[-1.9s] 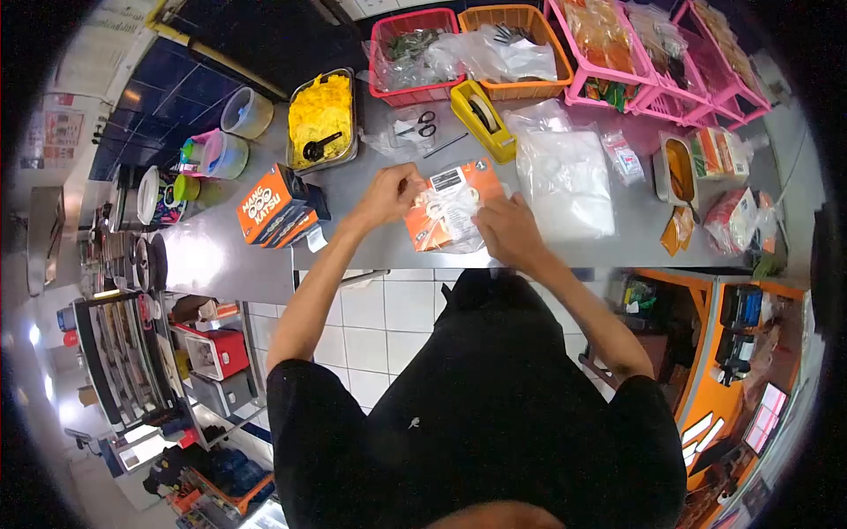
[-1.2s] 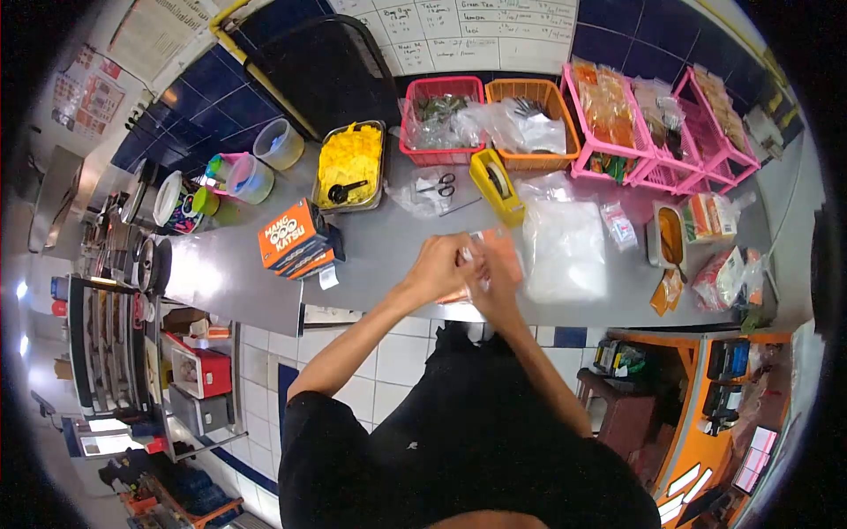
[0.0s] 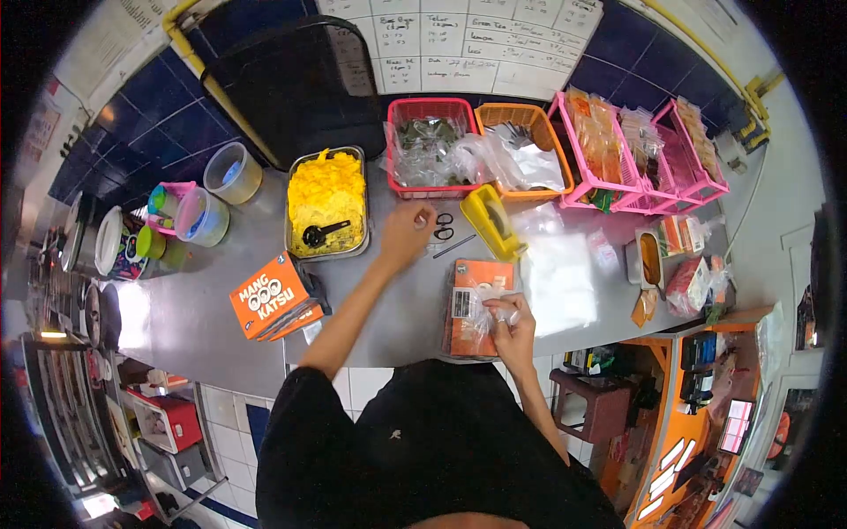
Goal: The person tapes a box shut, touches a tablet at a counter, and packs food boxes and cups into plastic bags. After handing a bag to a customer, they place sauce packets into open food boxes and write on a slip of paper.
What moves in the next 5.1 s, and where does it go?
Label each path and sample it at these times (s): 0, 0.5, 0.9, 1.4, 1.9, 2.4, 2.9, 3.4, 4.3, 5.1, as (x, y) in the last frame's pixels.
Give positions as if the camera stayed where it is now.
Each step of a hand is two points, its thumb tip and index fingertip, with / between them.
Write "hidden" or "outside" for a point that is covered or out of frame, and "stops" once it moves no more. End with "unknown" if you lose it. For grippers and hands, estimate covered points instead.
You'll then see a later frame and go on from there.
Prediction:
stack of food boxes in a clear plastic bag: (479, 308) (490, 309) (489, 308) (489, 311) (487, 310) (484, 310) (480, 310) (481, 309) (484, 310) (501, 315)
left hand: (434, 217)/(429, 211) (488, 282)/(485, 284) (485, 315)/(485, 306) (485, 317)/(485, 307) (471, 308)/(467, 308) (476, 318)/(476, 311) (477, 318)/(473, 314) (477, 315)/(473, 313) stops
right hand: (496, 308)/(489, 308) (494, 309)/(492, 305) (495, 308)/(494, 304) (497, 308)/(498, 300) (485, 305)/(487, 300) (483, 309)/(488, 303) (483, 306)/(486, 304) (483, 305)/(485, 302) (483, 298)/(483, 300) (515, 342)/(514, 338)

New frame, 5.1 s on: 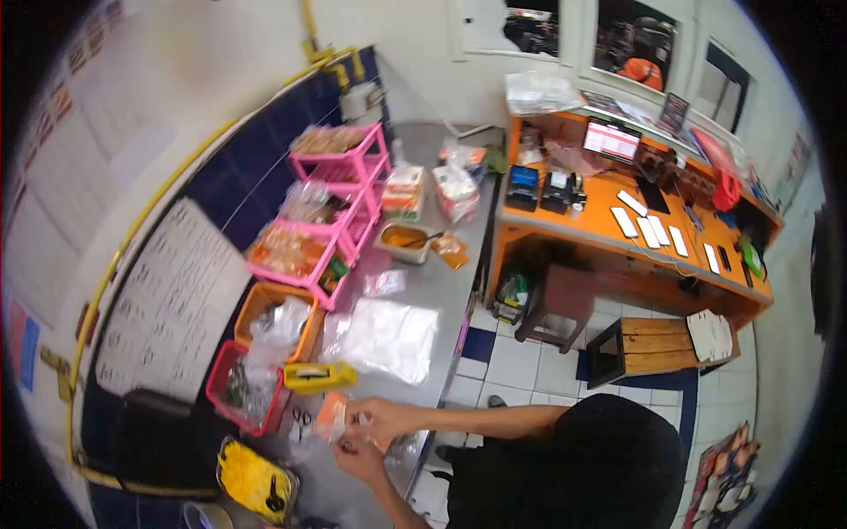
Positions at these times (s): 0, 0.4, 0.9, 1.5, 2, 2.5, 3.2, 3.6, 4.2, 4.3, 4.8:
stack of food boxes in a clear plastic bag: (347, 423) (369, 412) (559, 253) (637, 228) (653, 211) (650, 198) (620, 91) (632, 86) hidden hidden hidden
left hand: (347, 432)/(348, 435) (365, 399)/(361, 402) (591, 192)/(588, 199) (665, 179)/(666, 178) (684, 172)/(685, 171) (688, 162)/(687, 162) (626, 38)/(617, 29) (636, 52)/(635, 46) (643, 75)/(639, 69) (647, 78)/(643, 68) (622, 209)/(620, 211)
right hand: (352, 430)/(354, 427) (495, 350)/(491, 351) (605, 239)/(585, 249) (641, 224)/(636, 222) (659, 203)/(652, 203) (659, 191)/(652, 190) (672, 232)/(670, 232) (678, 233)/(677, 235) (648, 226)/(646, 219) (647, 227)/(646, 219) (661, 241)/(662, 238)

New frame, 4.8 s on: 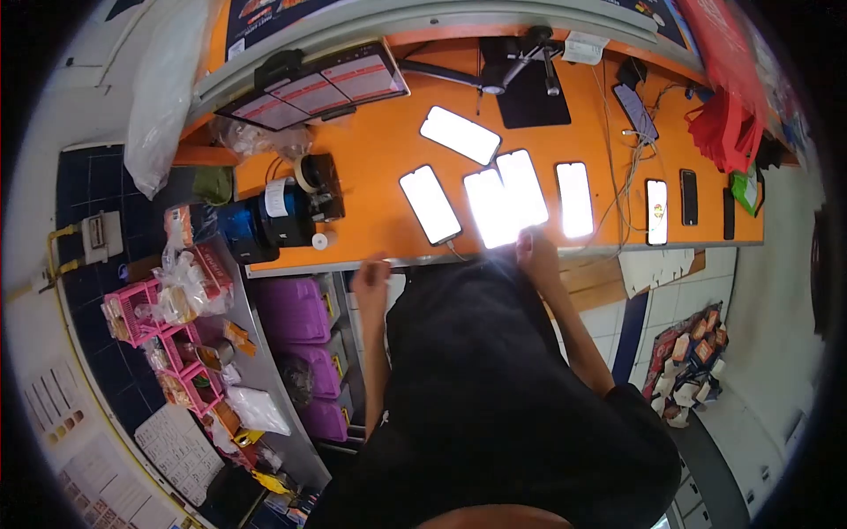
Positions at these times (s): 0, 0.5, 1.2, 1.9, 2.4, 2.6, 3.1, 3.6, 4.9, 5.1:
left hand: (380, 258)/(383, 252) (469, 233)/(469, 226) (413, 275)/(417, 279) (374, 320)/(377, 320) (349, 296)/(355, 293) (352, 307)/(357, 304) (365, 313)/(368, 311) (363, 314)/(367, 311) (408, 325)/(408, 322) (412, 333)/(414, 330)
right hand: (518, 239)/(523, 230) (506, 252)/(510, 241) (439, 208)/(433, 193) (362, 141)/(346, 126) (317, 147)/(302, 136) (309, 138)/(291, 126) (304, 162)/(293, 152) (305, 157)/(294, 144) (327, 140)/(315, 131) (341, 140)/(329, 126)

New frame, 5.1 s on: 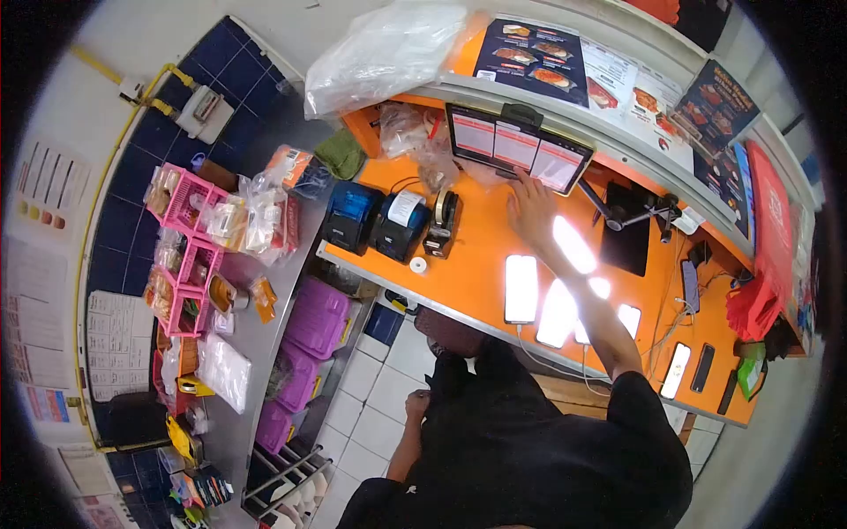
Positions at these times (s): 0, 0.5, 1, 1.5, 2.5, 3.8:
orange Mang Katsu food box: hidden hidden hidden (191, 488) (191, 488) (206, 460)
left hand: (426, 391)/(428, 390) (410, 393)/(411, 398) (352, 428)/(352, 427) (284, 432)/(286, 429) (183, 463)/(182, 465) (208, 460)/(202, 456)
right hand: (514, 196)/(514, 181) (491, 242)/(488, 227) (376, 422)/(374, 416) (304, 370)/(303, 368) (225, 342)/(221, 330) (229, 368)/(226, 366)

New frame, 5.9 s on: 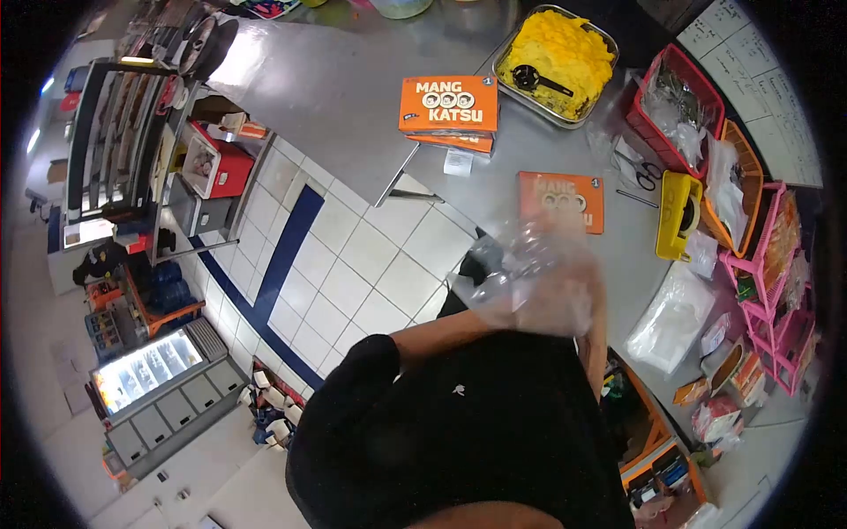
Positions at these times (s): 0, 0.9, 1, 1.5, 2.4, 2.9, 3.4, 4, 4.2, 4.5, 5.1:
clear plastic bag: (529, 278) (575, 254) (570, 253) (564, 253) (540, 251) (516, 254) (520, 245) (530, 252) (518, 260) (514, 255) (565, 297)
left hand: (569, 295)/(572, 278) (533, 306)/(539, 284) (543, 275)/(544, 240) (554, 248)/(552, 239) (543, 258)/(535, 257) (542, 253)/(543, 265) (539, 250)/(539, 250) (526, 246)/(525, 263) (531, 258)/(528, 269) (531, 256)/(527, 263) (549, 302)/(547, 303)
right hand: (595, 273)/(592, 260) (600, 248)/(600, 249) (588, 265)/(592, 266) (588, 257)/(592, 248) (582, 244)/(578, 260) (536, 255)/(549, 254) (550, 251)/(552, 250) (569, 251)/(568, 250) (553, 248)/(551, 251) (551, 252)/(551, 254) (602, 278)/(603, 271)

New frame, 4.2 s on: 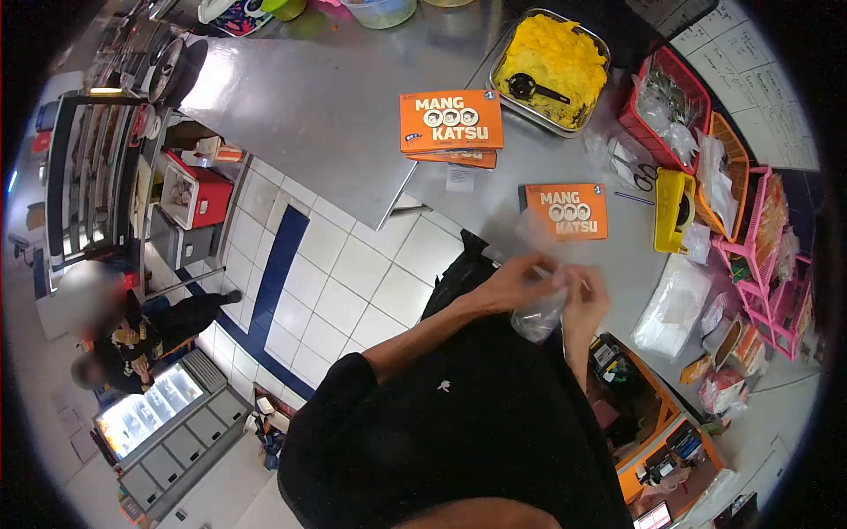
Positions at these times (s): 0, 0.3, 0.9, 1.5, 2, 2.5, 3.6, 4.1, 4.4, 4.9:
orange Mang Katsu food box: (564, 212) (564, 212) (564, 212) (564, 212) (564, 212) (564, 212) (603, 367) (589, 277) (581, 284) (617, 313)
clear plastic bag: (540, 280) (534, 275) (586, 312) (624, 333) (627, 376) (607, 348) (665, 383) (579, 345) (590, 306) (614, 308)
left hand: (554, 278)/(550, 287) (552, 275)/(547, 281) (572, 316)/(569, 317) (613, 353)/(613, 353) (592, 343)/(598, 343) (593, 352)/(603, 344) (615, 378)/(633, 324) (602, 293)/(616, 274) (599, 299)/(615, 274) (559, 216)/(558, 181)
right hand: (572, 266)/(570, 268) (570, 269)/(569, 270) (615, 286)/(615, 279) (616, 343)/(637, 333) (652, 371)/(665, 353) (623, 383)/(622, 376) (679, 398)/(675, 391) (591, 411)/(625, 391) (640, 310)/(646, 305) (667, 327)/(675, 319)

